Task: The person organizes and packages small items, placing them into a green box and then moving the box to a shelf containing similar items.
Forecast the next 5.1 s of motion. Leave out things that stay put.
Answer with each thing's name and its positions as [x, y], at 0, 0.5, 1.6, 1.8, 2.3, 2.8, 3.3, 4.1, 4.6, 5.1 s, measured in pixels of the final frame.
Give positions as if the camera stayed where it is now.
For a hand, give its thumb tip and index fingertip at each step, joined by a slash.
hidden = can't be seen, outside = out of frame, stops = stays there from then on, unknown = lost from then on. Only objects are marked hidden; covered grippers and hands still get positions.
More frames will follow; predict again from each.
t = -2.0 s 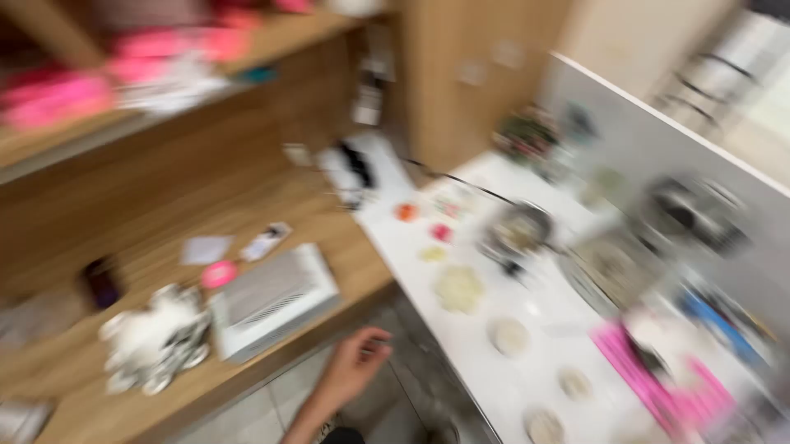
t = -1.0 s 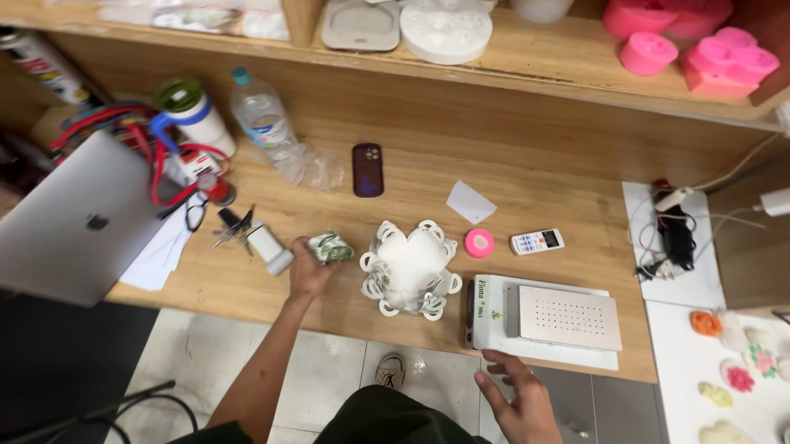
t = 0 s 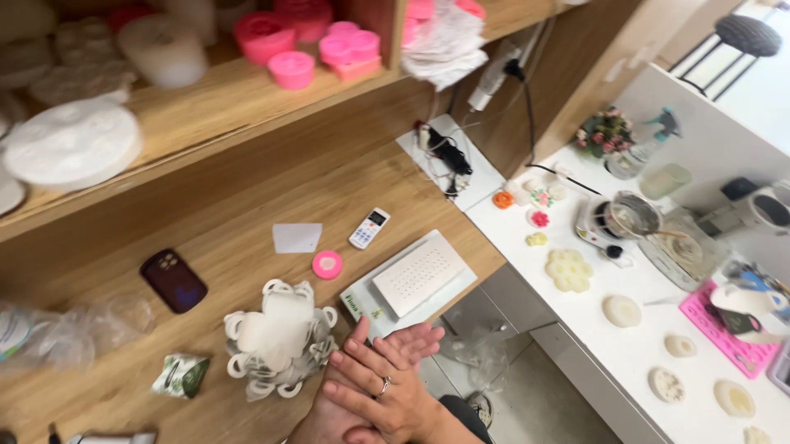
small clear printed plastic bag: hidden hidden hidden hidden hidden hidden hidden [474, 262] [445, 300] [427, 318]
left hand: [360, 316]/[430, 327] [374, 286]/[432, 282] [368, 372]/[395, 347] [386, 389]/[403, 358] [351, 402]/[364, 374] [344, 330]/[362, 313] [313, 357]/[332, 337] [457, 257]/[454, 263] [423, 292]/[423, 300] [399, 311]/[400, 315]
right hand: [349, 429]/[331, 379] [470, 325]/[477, 292] [508, 219]/[521, 195] [504, 211]/[517, 190] [504, 223]/[514, 195] outside outside [490, 230]/[473, 217] [498, 220]/[498, 209] [508, 228]/[519, 212]

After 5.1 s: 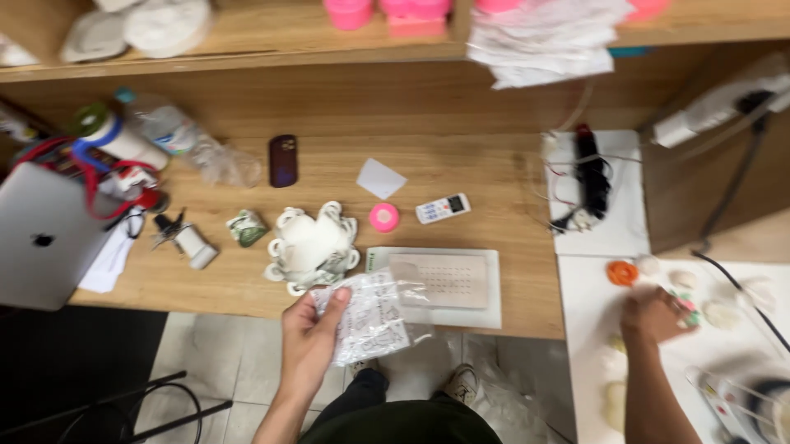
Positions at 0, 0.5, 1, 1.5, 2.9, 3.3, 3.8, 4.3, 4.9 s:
small clear printed plastic bag: [368, 317] [380, 299] [392, 288] [386, 282] [408, 277] [421, 292] [415, 291] [400, 284] [399, 266]
white flower-shaped candle: [637, 298] [624, 292] [394, 281] [314, 277] [347, 305] [363, 324] [350, 323] [320, 313] [339, 295]
left hand: [343, 293]/[349, 296] [354, 272]/[362, 278] [368, 255]/[373, 261] [353, 251]/[394, 248] [363, 271]/[403, 253] [400, 279]/[403, 255] [388, 285]/[386, 248] [363, 269]/[354, 265] [365, 261]/[379, 241]
right hand: [628, 298]/[661, 291] [609, 290]/[637, 286] [450, 311]/[452, 266] [415, 280]/[407, 262] [443, 284]/[452, 255] [454, 292]/[480, 239] [453, 286]/[455, 263] [450, 271]/[448, 266] [436, 253]/[430, 261]

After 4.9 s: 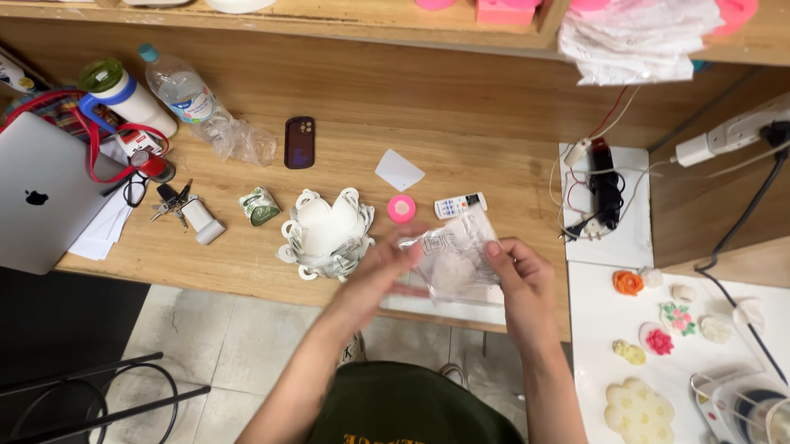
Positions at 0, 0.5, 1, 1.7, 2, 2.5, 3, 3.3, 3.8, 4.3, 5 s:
small clear printed plastic bag: [452, 257] [444, 265] [443, 259] [422, 249] [428, 254] [426, 249] [369, 246] [319, 240] [266, 208] [236, 208] [265, 228]
white flower-shaped candle: [452, 271] [447, 273] [438, 269] [421, 266] [424, 268] [427, 267] [371, 260] [325, 249] [270, 209] [242, 205] [262, 240]
left hand: [424, 247]/[430, 231] [428, 269]/[440, 259] [417, 250]/[429, 233] [372, 234]/[409, 231] [384, 235]/[420, 246] [379, 238]/[419, 243] [338, 238]/[341, 219] [288, 223]/[288, 228] [229, 200]/[223, 167] [197, 188]/[196, 183] [250, 191]/[255, 169]
right hand: [489, 247]/[480, 255] [465, 255]/[464, 259] [482, 249]/[466, 251] [452, 267]/[462, 242] [458, 269]/[462, 246] [464, 257]/[487, 206] [387, 236]/[397, 182] [352, 225]/[363, 174] [311, 195]/[309, 176] [281, 187]/[283, 179] [280, 214]/[286, 209]

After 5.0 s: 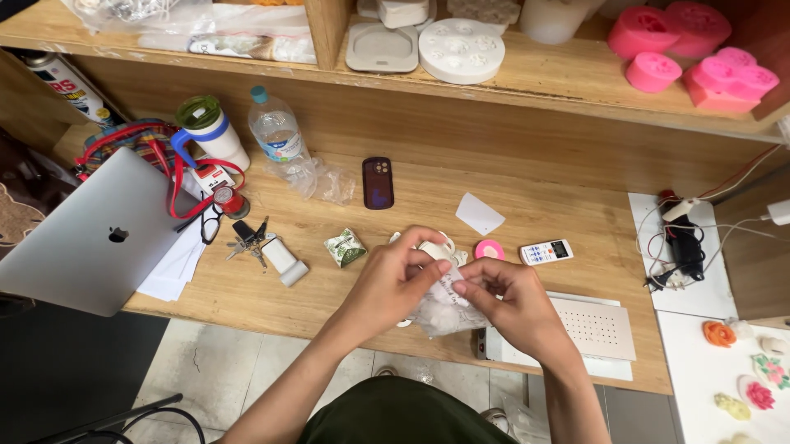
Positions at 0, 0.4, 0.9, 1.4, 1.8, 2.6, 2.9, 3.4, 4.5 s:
small clear printed plastic bag: [447, 303] [473, 293] [479, 288] [479, 296] [461, 301] [441, 329] [451, 331] [449, 320] [470, 337]
white flower-shaped candle: [444, 316] [467, 300] [471, 302] hidden hidden hidden hidden hidden hidden
left hand: [443, 267]/[440, 244] [427, 280]/[458, 277] [436, 278]/[460, 285] [439, 300]/[458, 272] [450, 324]/[443, 288] [441, 335]/[444, 305] [455, 339]/[462, 326] [448, 337]/[441, 266] [431, 305]/[422, 296]
right hand: [457, 289]/[455, 282] [496, 279]/[487, 277] [512, 283]/[538, 239] [516, 284]/[511, 261] [498, 277]/[487, 262] [450, 297]/[459, 309] [466, 284]/[458, 308] [471, 275]/[462, 263] [461, 345]/[461, 340]

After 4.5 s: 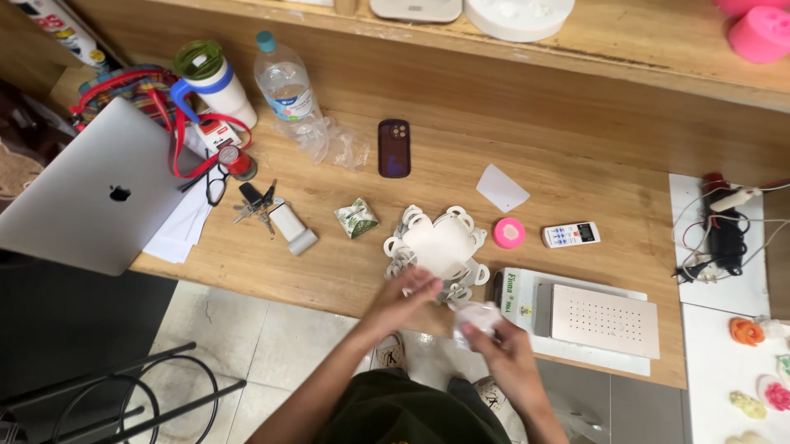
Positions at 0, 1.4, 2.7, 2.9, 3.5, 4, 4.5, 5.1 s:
small clear printed plastic bag: [476, 324] [577, 333] hidden hidden hidden hidden hidden hidden
green and white patterned gift box: hidden [593, 318] [614, 317] [615, 314] [615, 323] stops
left hand: [438, 288]/[429, 277] [560, 355]/[557, 342] [608, 337]/[606, 305] [607, 325]/[597, 313] [604, 321]/[596, 316] [604, 323]/[599, 318] [607, 325]/[603, 322] [607, 331]/[611, 314]
right hand: [467, 333]/[467, 326] [580, 331]/[588, 344] [611, 328]/[610, 320] [617, 326]/[625, 309] [638, 329]/[636, 307] [634, 333]/[632, 314] [625, 335]/[626, 319] [623, 325]/[623, 318]

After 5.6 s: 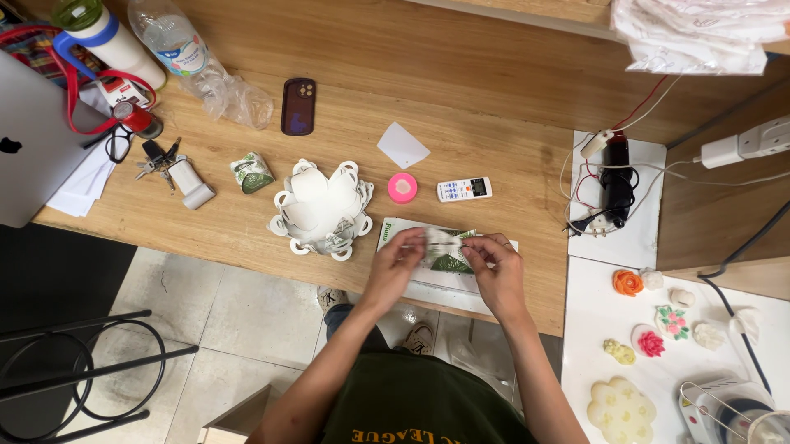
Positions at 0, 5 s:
left hand: [418, 251]/[423, 232] outside
right hand: [465, 251]/[466, 243] [129, 255]/[143, 264]

